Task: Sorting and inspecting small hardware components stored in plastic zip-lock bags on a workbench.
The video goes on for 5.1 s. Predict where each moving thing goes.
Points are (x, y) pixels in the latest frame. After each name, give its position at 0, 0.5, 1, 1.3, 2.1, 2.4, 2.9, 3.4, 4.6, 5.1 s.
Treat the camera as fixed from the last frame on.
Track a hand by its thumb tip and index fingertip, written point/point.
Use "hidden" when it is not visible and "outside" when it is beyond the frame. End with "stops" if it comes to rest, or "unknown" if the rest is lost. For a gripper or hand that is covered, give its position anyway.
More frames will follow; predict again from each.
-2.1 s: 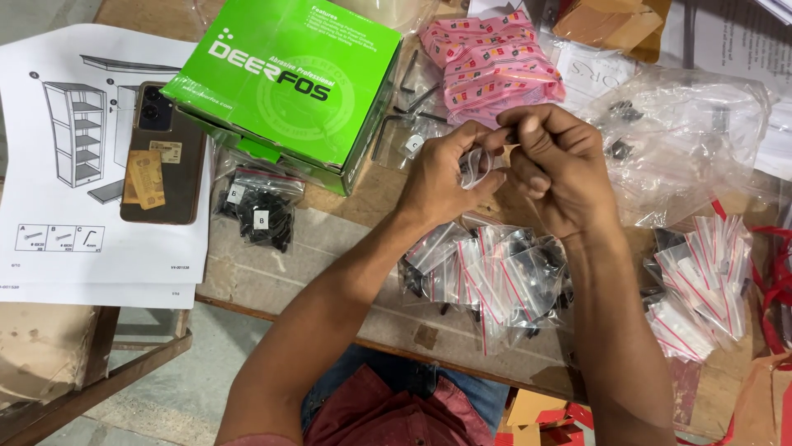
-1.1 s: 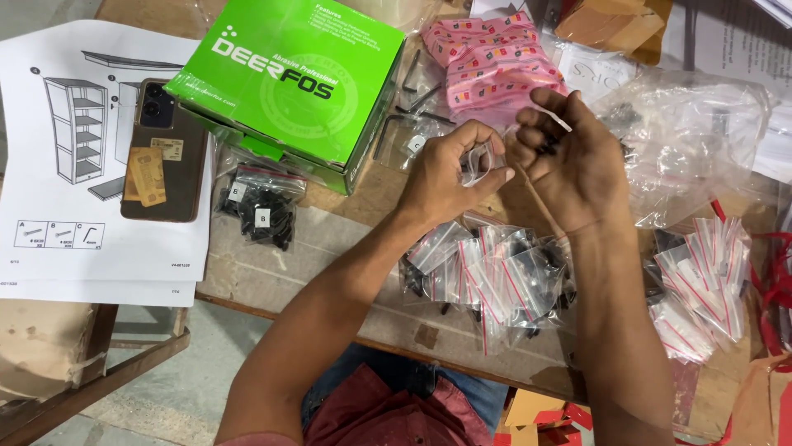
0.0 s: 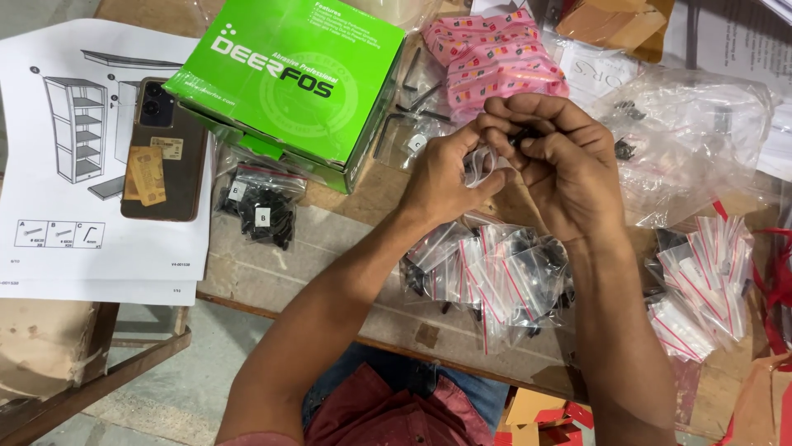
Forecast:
large clear plastic bag with black screws: (681, 142) (681, 142) (681, 142) (681, 142) (681, 142) (681, 142) (656, 149) (676, 142) (658, 132) (657, 133)
left hand: (511, 176)/(501, 143) (505, 175)/(491, 151) (506, 172)/(493, 149) (509, 174)/(496, 145) (514, 164)/(498, 155) (516, 164)/(501, 156) (516, 166)/(501, 157) stops
right hand: (529, 145)/(514, 102) (516, 149)/(496, 109) (518, 146)/(499, 106) (524, 147)/(505, 105) (692, 167)/(654, 164) (742, 141)/(716, 108) (716, 142)/(680, 118) (708, 176)/(689, 149) (682, 165)/(675, 131) (718, 143)/(708, 106)

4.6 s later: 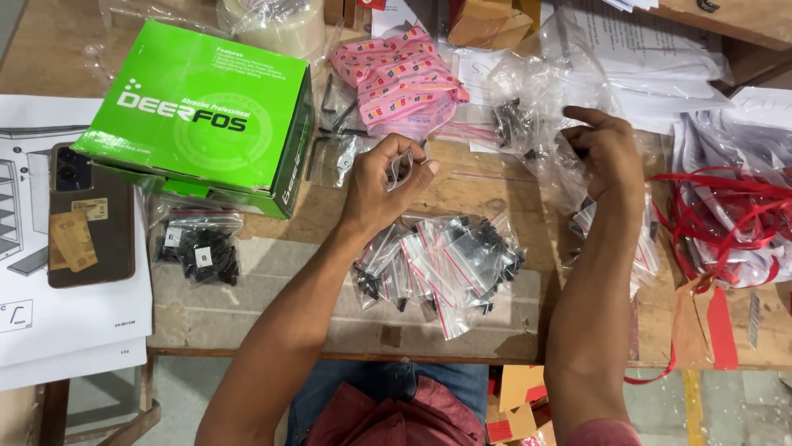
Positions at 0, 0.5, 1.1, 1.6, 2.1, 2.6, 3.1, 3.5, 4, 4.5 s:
small clear zip-lock bag of black screws: (400, 170) (401, 171) (398, 170) (375, 172) (370, 172) (378, 137) (391, 144) stops
large clear plastic bag with black screws: (551, 114) (553, 115) (544, 118) (535, 122) (522, 134) stops
left hand: (434, 166)/(420, 163) (435, 167)/(420, 165) (432, 170)/(416, 164) (392, 138)/(407, 149) (326, 114)/(383, 129) (407, 160)/(399, 125) (395, 142)/(404, 133) (387, 141)/(392, 128) (382, 142)/(395, 135) (375, 137)/(390, 124)
right hand: (581, 138)/(568, 110) (604, 114)/(588, 85) (552, 105)/(542, 77) (539, 116)/(529, 88) (398, 205)/(394, 187) (416, 163)/(421, 160) (410, 170)/(429, 145) (411, 167)/(424, 139) (405, 179)/(422, 139) (405, 180)/(413, 144)

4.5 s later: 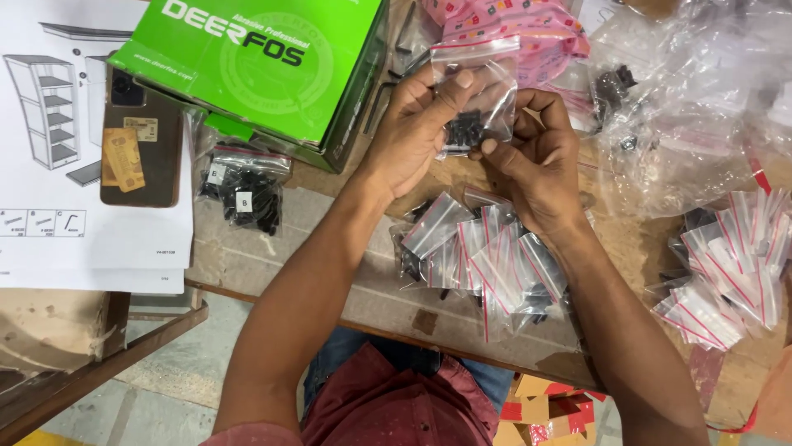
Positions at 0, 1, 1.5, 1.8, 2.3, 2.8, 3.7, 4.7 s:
small clear zip-lock bag of black screws: (476, 97) (473, 98) (472, 98) (475, 97) (473, 99) (477, 104) (502, 108) (511, 80)
left hand: (464, 83)/(485, 67) (458, 79)/(478, 77) (460, 79)/(477, 66) (460, 80)/(476, 74) (459, 83)/(477, 68) (462, 92)/(479, 67) (496, 134)/(487, 61) (485, 124)/(481, 63)
right hand: (488, 144)/(508, 97) (492, 132)/(503, 100) (478, 145)/(505, 100) (470, 151)/(510, 95) (483, 151)/(517, 79) (483, 144)/(520, 83) (512, 126)/(515, 106) (528, 115)/(519, 114)

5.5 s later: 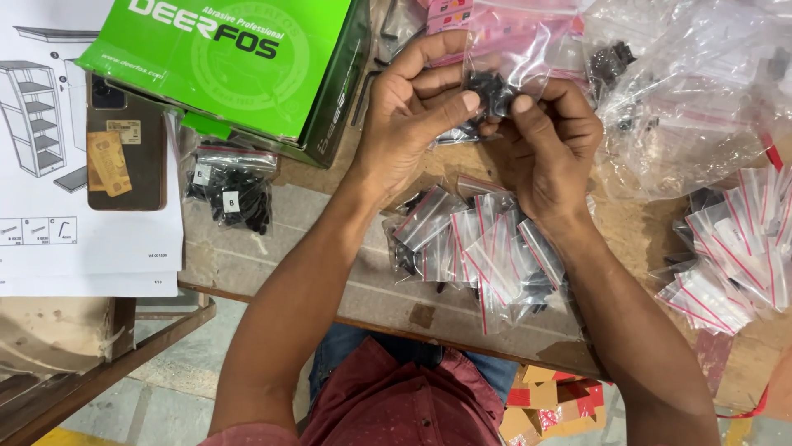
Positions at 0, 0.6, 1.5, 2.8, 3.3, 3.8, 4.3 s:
small clear zip-lock bag of black screws: (512, 64) (523, 62) (524, 70) (491, 107) (496, 104) (497, 106) (502, 110)
left hand: (474, 101)/(470, 39) (476, 102)/(478, 47) (471, 110)/(477, 47) (472, 94)/(480, 79) (475, 93)/(486, 79) (478, 96)/(488, 90) (490, 109)/(495, 98)
right hand: (522, 104)/(522, 90) (504, 106)/(519, 80) (507, 110)/(522, 85) (519, 106)/(518, 90) (520, 103)/(523, 94) (517, 104)/(520, 99) (511, 111)/(513, 111)

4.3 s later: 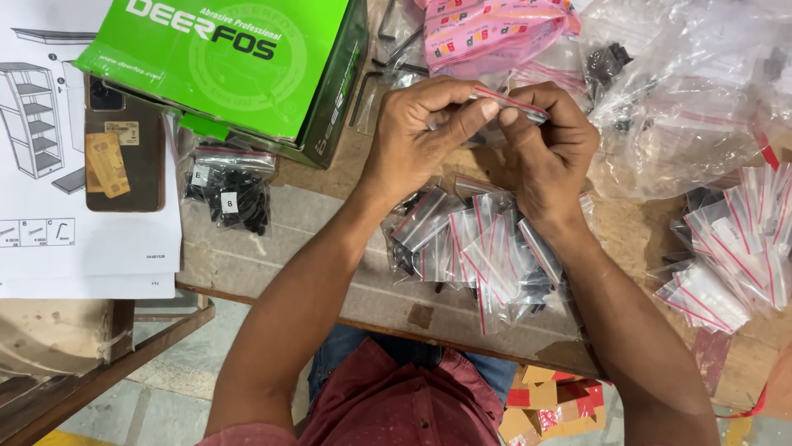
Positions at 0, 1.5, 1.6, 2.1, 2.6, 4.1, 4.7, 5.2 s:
small clear zip-lock bag of black screws: (501, 111) (493, 125) (494, 126) (530, 153) hidden hidden hidden hidden
large clear plastic bag with black screws: (681, 97) (681, 97) (681, 97) (681, 97) (681, 97) (745, 48) (689, 43) (677, 50)
left hand: (489, 111)/(494, 100) (487, 124)/(486, 114) (486, 122)/(484, 111) (450, 86)/(465, 91) (457, 80)/(452, 89) (484, 101)/(475, 105) (482, 105)/(476, 106) (484, 99)/(475, 103)
right hand: (510, 113)/(512, 113) (508, 116)/(517, 112) (505, 120)/(517, 117) (545, 162)/(545, 147) (528, 211)/(533, 175) (668, 58)/(674, 39) (626, 65)/(627, 31) (632, 49)/(629, 35)

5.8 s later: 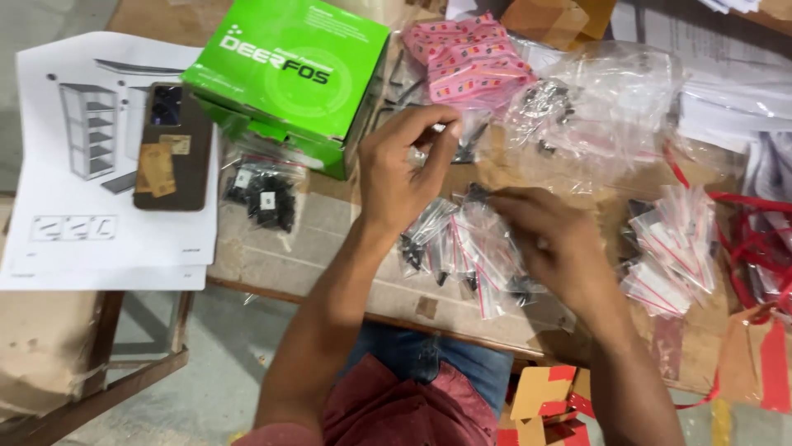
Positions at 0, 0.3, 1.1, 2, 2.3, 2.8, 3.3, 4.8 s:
small stack of filled red-striped zip-lock bags: hidden hidden (372, 194) (385, 200) (379, 199) (382, 198) (403, 210) (404, 211)
left hand: (455, 125)/(452, 113) (400, 226)/(385, 192) (388, 193)/(380, 165) (387, 200)/(392, 171) (378, 197)/(385, 169) (372, 195)/(388, 166) (402, 210)/(408, 182) (393, 208)/(404, 177)
right hand: (530, 223)/(506, 189) (441, 233)/(400, 206) (467, 252)/(467, 210) (432, 189)/(425, 153) (426, 281)/(446, 239) (433, 208)/(437, 215) (435, 209)/(424, 191) (414, 210)/(431, 170)

